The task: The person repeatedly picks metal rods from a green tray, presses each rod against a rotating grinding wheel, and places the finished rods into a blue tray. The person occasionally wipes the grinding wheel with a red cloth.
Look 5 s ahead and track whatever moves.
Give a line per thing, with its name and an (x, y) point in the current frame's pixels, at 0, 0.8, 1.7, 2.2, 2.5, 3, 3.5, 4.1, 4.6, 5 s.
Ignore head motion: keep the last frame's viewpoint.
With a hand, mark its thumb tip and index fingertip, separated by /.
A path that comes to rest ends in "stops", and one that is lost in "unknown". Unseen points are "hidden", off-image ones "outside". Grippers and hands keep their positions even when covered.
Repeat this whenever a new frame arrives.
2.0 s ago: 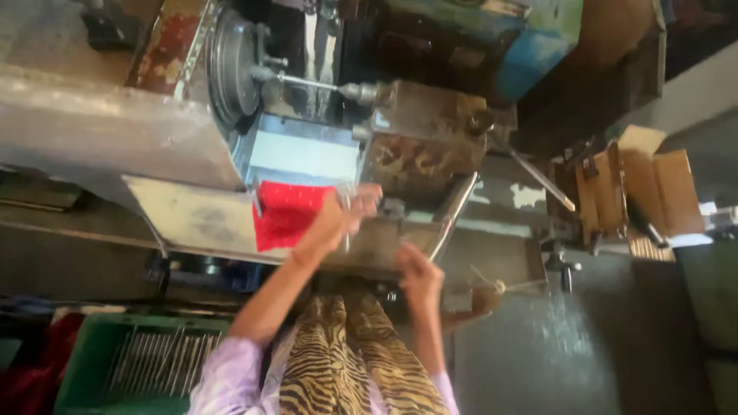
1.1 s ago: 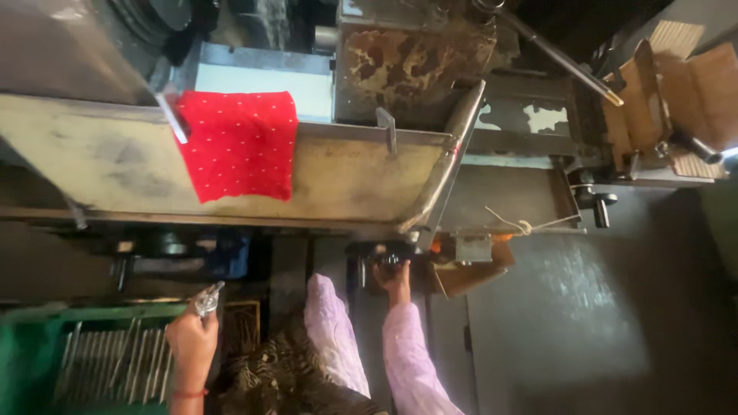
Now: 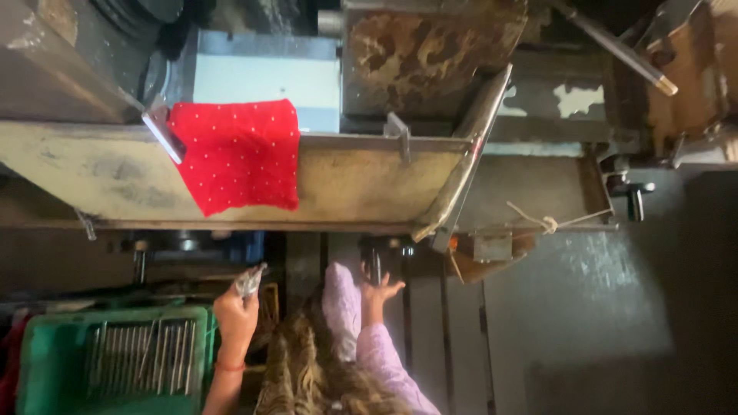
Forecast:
ring-shaped metal driving clamp: (249, 281) (261, 267) (256, 268) (261, 285) (270, 285) (270, 279) (273, 262) (288, 247) (289, 255) (209, 317)
steel rod: (246, 290) (258, 275) (252, 277) (257, 292) (266, 291) (266, 284) (270, 269) (285, 256) (288, 264) (208, 325)
black handwheel with crank: (386, 248) (400, 248) (390, 256) (390, 252) (390, 252) (394, 249) (391, 248) (401, 251) stops
left hand: (256, 279)/(252, 270) (266, 264)/(263, 255) (262, 268)/(261, 257) (267, 286)/(265, 276) (277, 284)/(274, 275) (274, 281)/(271, 272) (276, 264)/(274, 251) (292, 251)/(290, 237) (295, 259)/(292, 250) (216, 316)/(219, 306)
right hand: (415, 281)/(393, 258) (421, 221)/(409, 216) (452, 264)/(433, 258) (431, 242)/(418, 229) (417, 287)/(394, 264) (429, 222)/(411, 219) (412, 217)/(401, 214) (498, 235)/(492, 233) (428, 222)/(417, 224) (255, 307)/(252, 304)

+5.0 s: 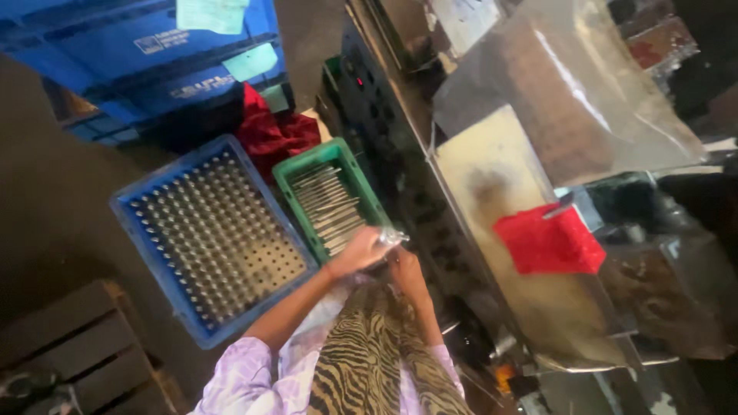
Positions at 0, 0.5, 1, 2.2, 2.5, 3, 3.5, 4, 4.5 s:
red patterned rag: (274, 133) (277, 131) (293, 128) (455, 339) (437, 328) (436, 315) (446, 311) (429, 288) (359, 186)
ring-shaped metal driving clamp: (390, 237) (284, 153) (311, 133) (450, 302) (448, 286) (441, 284) (420, 251) (427, 257) (321, 125)
steel rod: (384, 240) (346, 187) (308, 134) (419, 259) (444, 287) (439, 278) (432, 269) (426, 260) (320, 130)
thin metal pin: hidden (376, 265) (405, 250) (455, 333) (469, 355) (470, 358) (472, 362) (435, 298) hidden
left hand: (396, 243)/(397, 239) (299, 144)/(286, 152) (326, 140)/(330, 141) (463, 335)/(473, 321) (460, 295)/(463, 294) (452, 295)/(465, 291) (432, 258)/(445, 258) (440, 270)/(444, 273) (328, 128)/(333, 126)
right hand: (391, 255)/(389, 251) (379, 278)/(376, 277) (401, 259)/(393, 260) (497, 362)/(498, 339) (446, 337)/(456, 314) (460, 308)/(451, 303) (506, 343)/(507, 334) (437, 294)/(441, 285) (465, 259)/(466, 250)

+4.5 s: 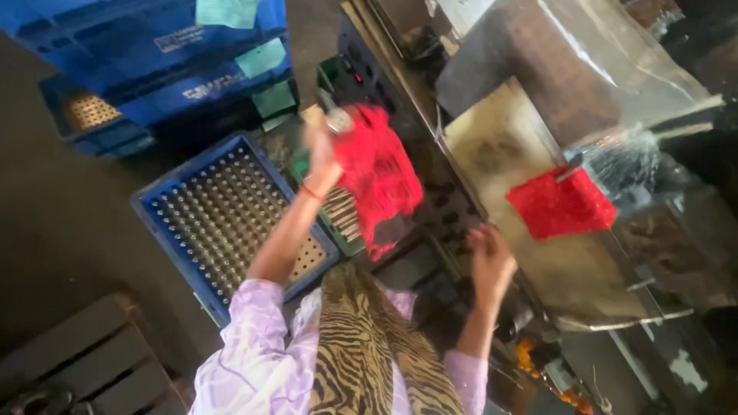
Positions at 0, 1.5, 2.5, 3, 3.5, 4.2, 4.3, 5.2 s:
red patterned rag: (375, 175) (282, 129) stops
ring-shaped metal driving clamp: (337, 119) (413, 231) (462, 262) (454, 272) (459, 257) (487, 316) (500, 301) (489, 269)
steel rod: (336, 123) (411, 234) (334, 234) (287, 222) hidden hidden hidden hidden
steel rod: hidden hidden hidden hidden (424, 239) (479, 312) (492, 298) (482, 266)
left hand: (343, 122)/(348, 118) (436, 228)/(413, 236) (337, 230)/(338, 229) (301, 218)/(296, 221) (427, 244)/(435, 222) (489, 330)/(506, 315) (511, 324)/(517, 307) (507, 288)/(503, 278)
right hand: (481, 237)/(481, 228) (449, 237)/(436, 244) (480, 278)/(480, 275) (470, 290)/(470, 286) (480, 282)/(476, 274) (517, 329)/(492, 336) (522, 329)/(495, 329) (499, 300)/(500, 299)

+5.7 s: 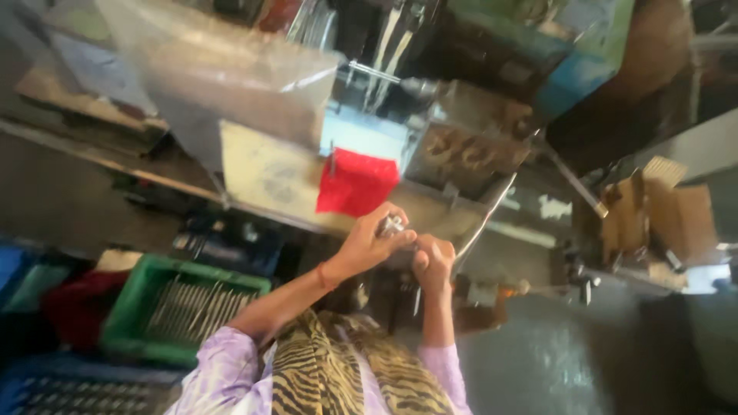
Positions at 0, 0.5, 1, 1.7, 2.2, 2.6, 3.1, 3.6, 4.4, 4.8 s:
ring-shaped metal driving clamp: (393, 225) hidden hidden (344, 78) (343, 73) (346, 69) (352, 63) hidden hidden hidden
ring-shaped metal driving clamp: (352, 66) (352, 66) (352, 71) (343, 75) (343, 73) (358, 17) (301, 180) (216, 253) (224, 299) (210, 313)
steel rod: (375, 73) (373, 74) (366, 91) (354, 81) (357, 83) (373, 56) (301, 203) (231, 264) (254, 295) (252, 302)
steel rod: (387, 227) (384, 119) (371, 118) (369, 86) (368, 85) (380, 75) (380, 75) (380, 75) hidden hidden
small metal snap gauge: (451, 195) (451, 195) (451, 195) (451, 195) (451, 195) (451, 195) (451, 195) (437, 182) (264, 302) (276, 296)
left hand: (409, 232)/(402, 222) (388, 71)/(374, 69) (371, 78)/(358, 73) (366, 67)/(344, 65) (366, 64)/(343, 64) (365, 29)/(365, 45) (292, 180)/(296, 196) (211, 241)/(226, 235) (231, 277)/(232, 271) (218, 285)/(221, 279)
right hand: (414, 250)/(416, 242) (580, 179)/(595, 192) (592, 196)/(586, 220) (590, 201)/(587, 216) (590, 200)/(590, 208) (528, 287)/(517, 288) (513, 275)/(516, 279) (444, 168)/(451, 175) (267, 290)/(274, 290) (284, 278)/(290, 275)

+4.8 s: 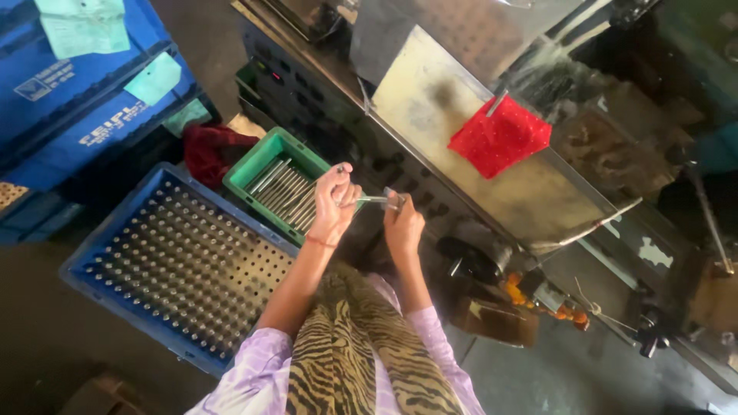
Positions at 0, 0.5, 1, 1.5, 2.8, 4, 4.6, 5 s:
ring-shaped metal driving clamp: (341, 188) (301, 166) (325, 170) (331, 193) (437, 211) (429, 226) (421, 234) (401, 211)
steel rod: (368, 199) (324, 171) (321, 177) (328, 196) (245, 265) hidden hidden hidden
steel rod: hidden hidden hidden hidden hidden (258, 237) (233, 258) (233, 258)
small metal snap gauge: (394, 201) (561, 173) (581, 157) (571, 167) stops
left hand: (343, 174)/(346, 171) (301, 153)/(302, 161) (341, 171)/(331, 173) (348, 183)/(340, 202) (273, 257)/(266, 263) (262, 275)/(263, 267) (272, 284)/(265, 282) (380, 216)/(386, 204)
right hand: (392, 196)/(395, 197) (549, 164)/(553, 167) (564, 151)/(575, 149) (371, 190)/(365, 201) (455, 224)/(457, 219) (444, 238)/(446, 233) (434, 245)/(437, 240) (424, 229)/(422, 221)

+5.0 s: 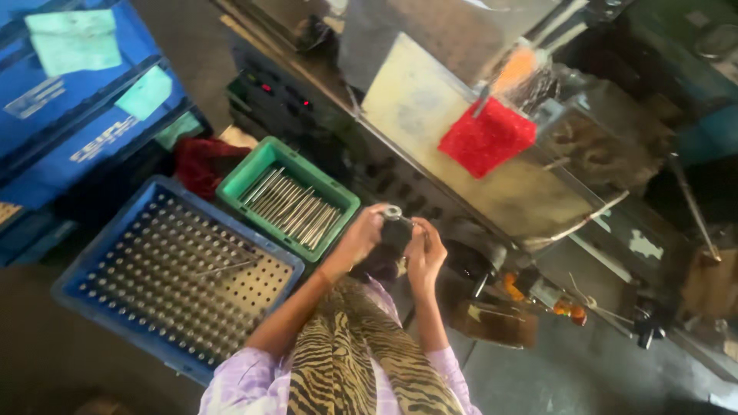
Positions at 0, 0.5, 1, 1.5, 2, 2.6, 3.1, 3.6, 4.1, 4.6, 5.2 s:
ring-shaped metal driving clamp: hidden hidden hidden hidden hidden hidden (502, 39) (498, 49) (506, 48) (487, 51) (480, 56)
ring-shaped metal driving clamp: (393, 213) (416, 218) (417, 204) (437, 200) (447, 207) (539, 170) (528, 120) (519, 82) (512, 51) (495, 47) (494, 45)
steel rod: hidden hidden hidden hidden hidden hidden (518, 56) (506, 70) (516, 70) (500, 62) (496, 65)
steel rod: (378, 221) (408, 221) (412, 208) (416, 218) (440, 210) (533, 172) (512, 96) (503, 90) (523, 74) (510, 63) (511, 61)
long metal tailstock lever: (695, 211) (695, 211) (695, 211) (695, 211) (695, 211) (695, 211) (667, 219) (660, 229) (661, 227) (657, 231) (663, 231)
left hand: (372, 220)/(377, 208) (424, 229)/(422, 211) (433, 216)/(429, 207) (457, 209)/(451, 212) (469, 219)/(458, 210) (560, 174)/(551, 171) (535, 49)/(525, 47) (521, 50)/(511, 49) (526, 49)/(511, 44) (514, 40)/(497, 38) (505, 39)/(490, 43)
right hand: (417, 230)/(414, 223) (441, 239)/(438, 232) (451, 227)/(437, 235) (456, 224)/(458, 224) (462, 229)/(471, 230) (534, 204)/(541, 197) (695, 232)/(686, 255) (696, 248)/(681, 266) (709, 246)/(688, 262) (698, 254)/(678, 271) (700, 259)/(691, 265)

